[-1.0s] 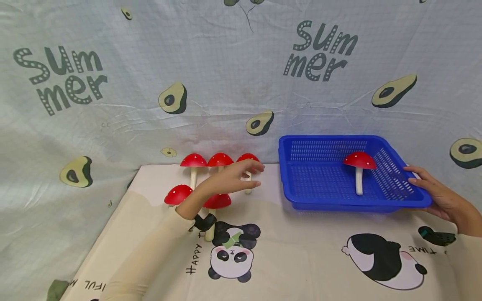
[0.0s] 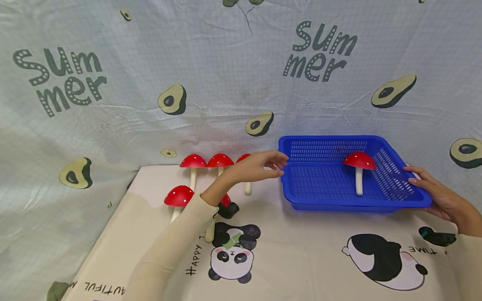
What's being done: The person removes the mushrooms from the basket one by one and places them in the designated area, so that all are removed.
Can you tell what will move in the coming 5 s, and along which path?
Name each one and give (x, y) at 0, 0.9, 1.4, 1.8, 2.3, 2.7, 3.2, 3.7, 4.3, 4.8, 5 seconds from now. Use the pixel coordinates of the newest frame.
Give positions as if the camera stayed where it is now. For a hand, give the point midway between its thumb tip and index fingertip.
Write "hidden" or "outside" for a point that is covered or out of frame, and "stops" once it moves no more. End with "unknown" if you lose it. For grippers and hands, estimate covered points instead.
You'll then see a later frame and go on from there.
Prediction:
left hand: (281, 168) (308, 163) (316, 161) (319, 158) (332, 153) (337, 153) (339, 154) (349, 155) (357, 161) (357, 164) (356, 165)

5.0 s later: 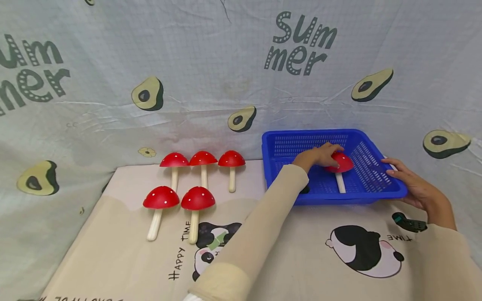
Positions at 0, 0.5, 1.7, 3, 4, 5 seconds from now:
red-capped toy mushroom: (339, 170) (334, 171) (306, 147) (284, 154) (266, 160) (248, 167)
left hand: (338, 159) (337, 163) (314, 140) (294, 142) (274, 148) (257, 156)

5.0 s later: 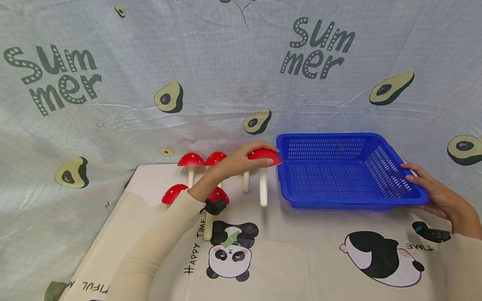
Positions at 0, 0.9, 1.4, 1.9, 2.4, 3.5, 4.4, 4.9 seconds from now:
red-capped toy mushroom: (264, 168) (254, 175) (251, 179) (248, 189) (247, 197) (248, 205) (246, 207) (244, 207)
left hand: (272, 157) (262, 165) (258, 169) (256, 179) (255, 188) (254, 197) (253, 201) (252, 200)

